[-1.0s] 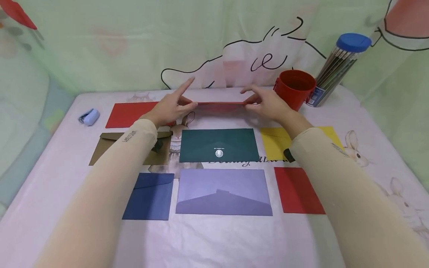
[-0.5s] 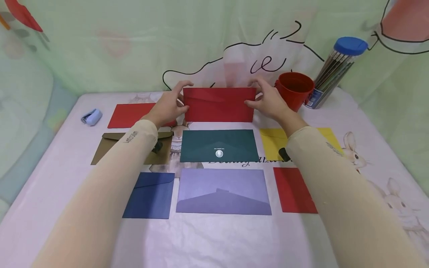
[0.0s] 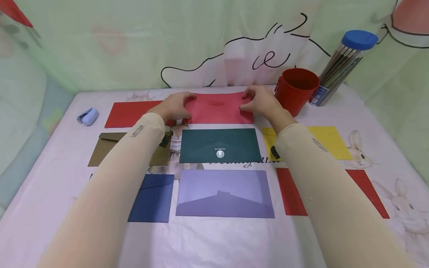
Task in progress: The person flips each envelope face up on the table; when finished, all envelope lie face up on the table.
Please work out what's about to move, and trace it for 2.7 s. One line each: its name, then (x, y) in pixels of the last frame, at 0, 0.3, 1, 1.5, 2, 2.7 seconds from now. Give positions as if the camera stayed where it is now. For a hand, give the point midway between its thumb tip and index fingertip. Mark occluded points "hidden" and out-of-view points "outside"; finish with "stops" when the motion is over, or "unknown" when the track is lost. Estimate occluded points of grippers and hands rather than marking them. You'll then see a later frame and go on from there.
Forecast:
red envelope: (134, 113) (134, 113) (134, 113) (134, 113) (136, 111) (130, 102)
left hand: (204, 106) (203, 104) (152, 101) (131, 117) (131, 115) (116, 89)
right hand: (251, 103) (250, 108) (204, 106) (173, 118) (170, 116) (170, 89)

